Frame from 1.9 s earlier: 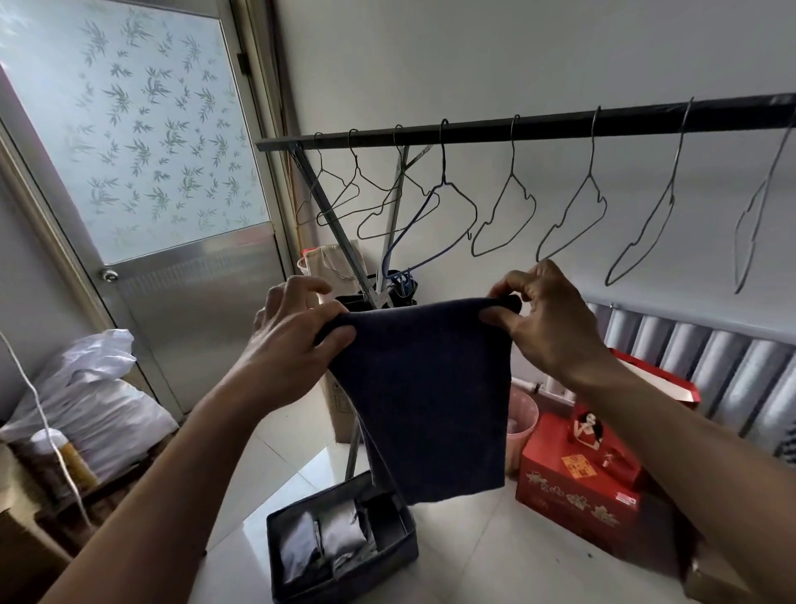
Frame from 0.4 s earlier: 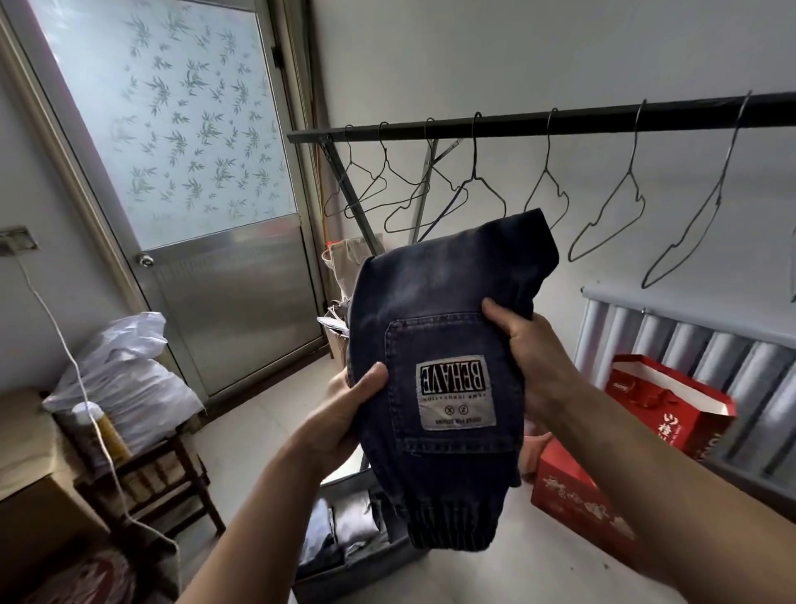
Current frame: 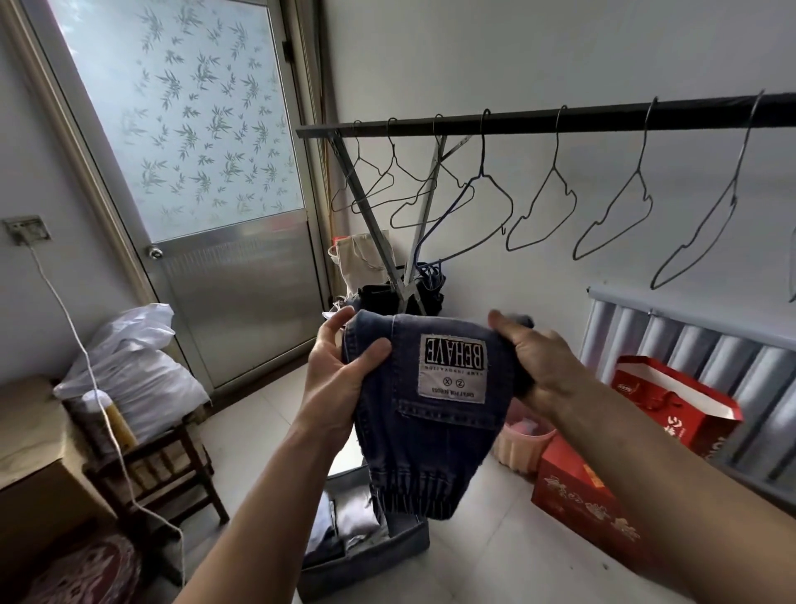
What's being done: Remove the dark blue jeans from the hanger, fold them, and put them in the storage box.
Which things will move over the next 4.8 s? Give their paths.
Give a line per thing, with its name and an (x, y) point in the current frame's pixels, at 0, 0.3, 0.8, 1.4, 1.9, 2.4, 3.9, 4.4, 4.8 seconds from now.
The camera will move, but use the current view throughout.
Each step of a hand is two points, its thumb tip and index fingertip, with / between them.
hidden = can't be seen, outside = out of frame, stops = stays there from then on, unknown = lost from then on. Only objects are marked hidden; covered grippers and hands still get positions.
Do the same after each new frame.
dark blue jeans: (432, 405) (424, 410) (435, 408) (390, 417) (326, 379) (280, 370) (355, 496) (351, 502) (344, 495)
left hand: (388, 349)/(358, 310) (401, 348)/(373, 297) (420, 363)/(401, 375) (308, 366)/(370, 376) (262, 336)/(306, 350) (256, 326)/(247, 351) (336, 511)/(330, 506) (338, 521)/(335, 509) (337, 504)/(331, 502)
right hand: (483, 307)/(485, 327) (424, 375)/(452, 288) (440, 376)/(440, 357) (395, 349)/(414, 325) (339, 340)/(334, 362) (274, 348)/(284, 353) (368, 495)/(367, 495) (362, 510)/(365, 492) (355, 501)/(358, 491)

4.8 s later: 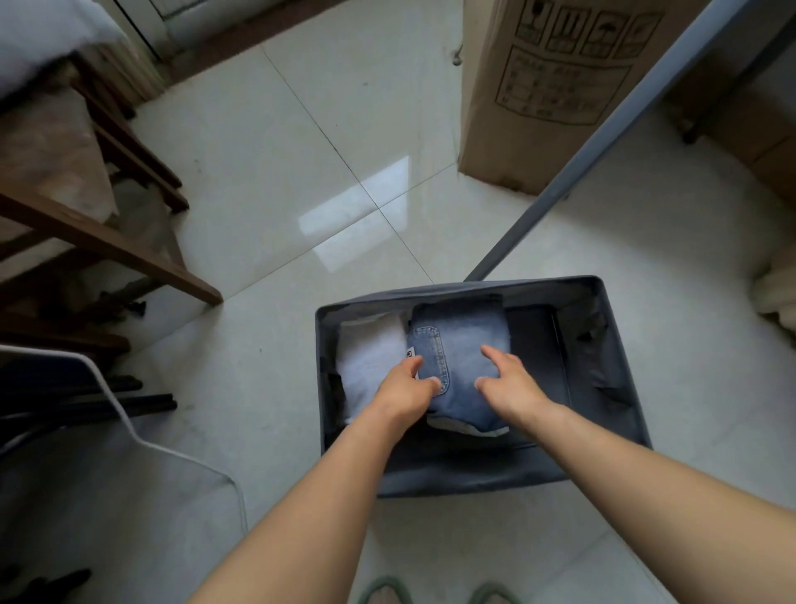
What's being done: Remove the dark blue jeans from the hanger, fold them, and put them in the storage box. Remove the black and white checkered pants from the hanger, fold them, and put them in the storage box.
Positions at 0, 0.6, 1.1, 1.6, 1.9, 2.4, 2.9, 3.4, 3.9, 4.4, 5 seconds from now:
left hand: (438, 382)/(418, 359) (589, 451)/(566, 402) unknown
right hand: (482, 382)/(484, 349) (598, 435)/(564, 377) unknown

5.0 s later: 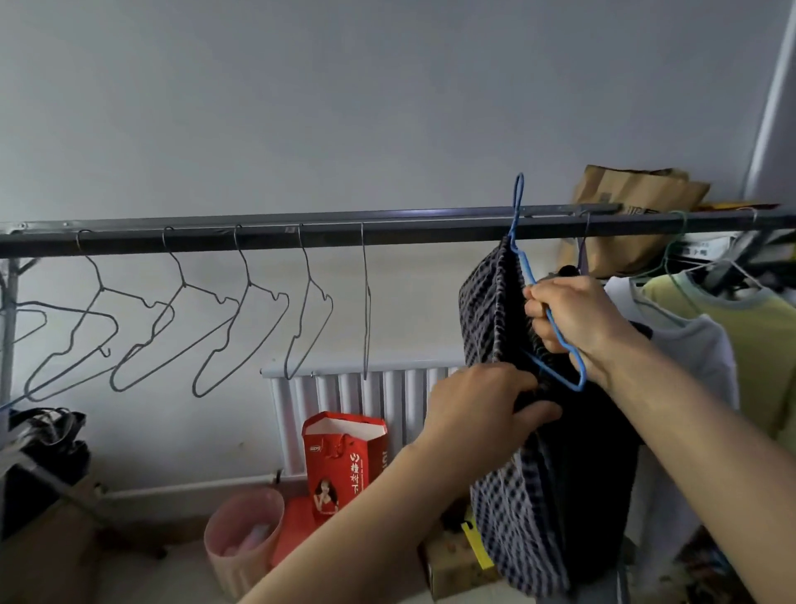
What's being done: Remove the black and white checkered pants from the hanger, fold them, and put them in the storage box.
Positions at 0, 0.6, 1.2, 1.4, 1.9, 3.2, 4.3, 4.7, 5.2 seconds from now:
black and white checkered pants: (510, 436) (445, 456) (341, 527) (318, 518) (308, 528) (246, 559) (228, 538) (168, 579) outside
light blue hanger: (532, 305) (489, 330) (461, 305) (439, 307) (413, 340) (351, 356) stops
left hand: (560, 405)/(525, 407) (468, 416)/(448, 417) (344, 435)/(309, 431) (309, 419)/(284, 415) (259, 411)/(246, 401) (145, 433)/(111, 455) (120, 440)/(134, 435) (35, 415)/(64, 419) outside
right hand: (530, 292)/(524, 300) (494, 292)/(492, 305) (488, 278)/(477, 286) (461, 295)/(447, 299) (446, 325)/(434, 338) (231, 418)/(258, 435) (182, 382)/(217, 321) (118, 562)/(123, 532) (140, 448)/(90, 470)

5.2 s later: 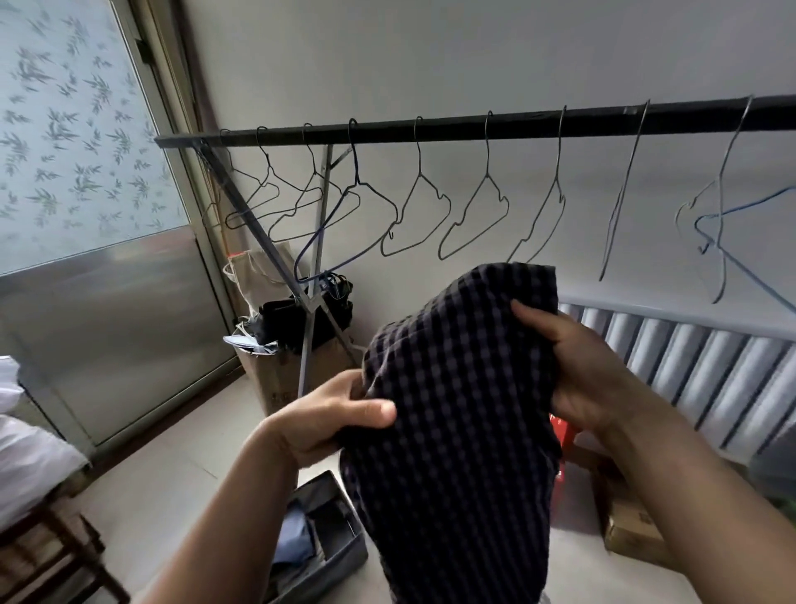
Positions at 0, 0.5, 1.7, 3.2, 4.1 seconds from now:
black and white checkered pants: (460, 436) (404, 450) (422, 412) (463, 431) (315, 402)
left hand: (407, 424)/(425, 406) (357, 356)/(383, 367) (336, 347)/(345, 337) (414, 426)/(390, 388) (266, 391)/(265, 369)
right hand: (506, 304)/(475, 310) (475, 404)/(451, 365) (509, 304)/(490, 311) (505, 374)/(522, 340) (360, 368)/(361, 360)

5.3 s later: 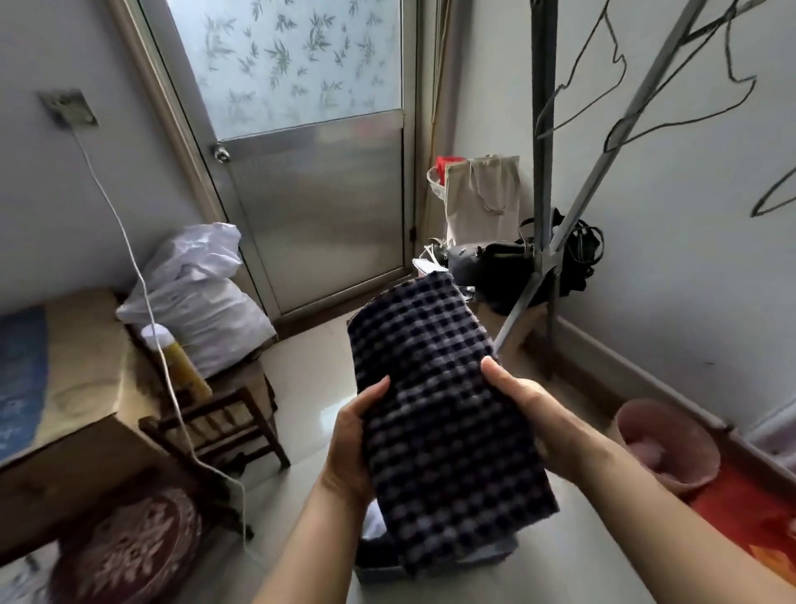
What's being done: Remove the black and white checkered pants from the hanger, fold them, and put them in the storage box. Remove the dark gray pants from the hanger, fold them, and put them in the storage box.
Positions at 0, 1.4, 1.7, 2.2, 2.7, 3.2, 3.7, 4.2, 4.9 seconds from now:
black and white checkered pants: (445, 423) (389, 470) (388, 489) (377, 507) (376, 501) (382, 514) (381, 513) (375, 496) (375, 496)
left hand: (396, 387)/(432, 388) (364, 467)/(370, 454) (365, 489)/(368, 473) (380, 496)/(370, 486) (382, 493)/(377, 484) (382, 494)/(375, 479) (379, 510)/(375, 478) (397, 484)/(386, 470) (434, 467)/(435, 461)
right hand: (472, 362)/(457, 384) (404, 463)/(401, 456) (401, 482)/(400, 474) (396, 505)/(401, 481) (392, 504)/(381, 495) (387, 501)/(388, 479) (387, 505)/(388, 479) (405, 483)/(405, 469) (445, 473)/(440, 463)

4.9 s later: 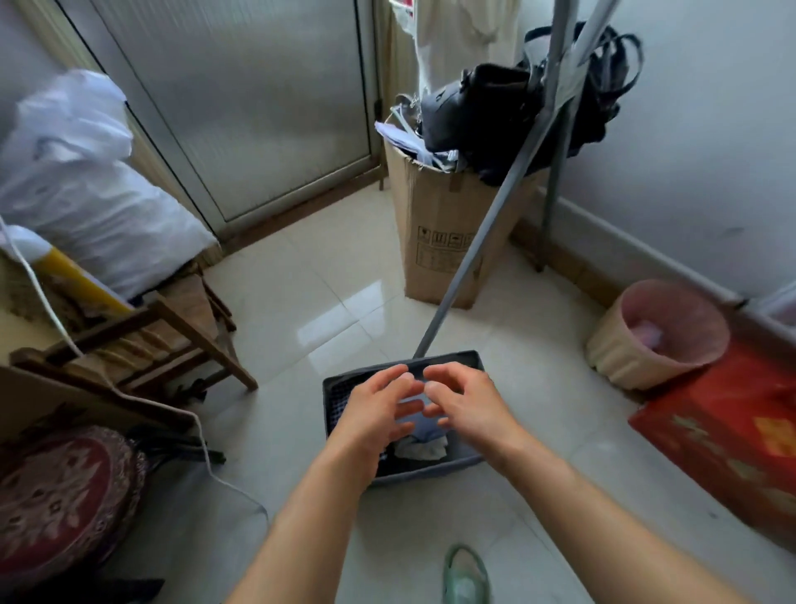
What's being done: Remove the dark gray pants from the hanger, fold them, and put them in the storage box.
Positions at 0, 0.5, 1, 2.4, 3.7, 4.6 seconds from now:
left hand: (412, 377)/(414, 369) outside unknown
right hand: (428, 384)/(420, 372) outside unknown

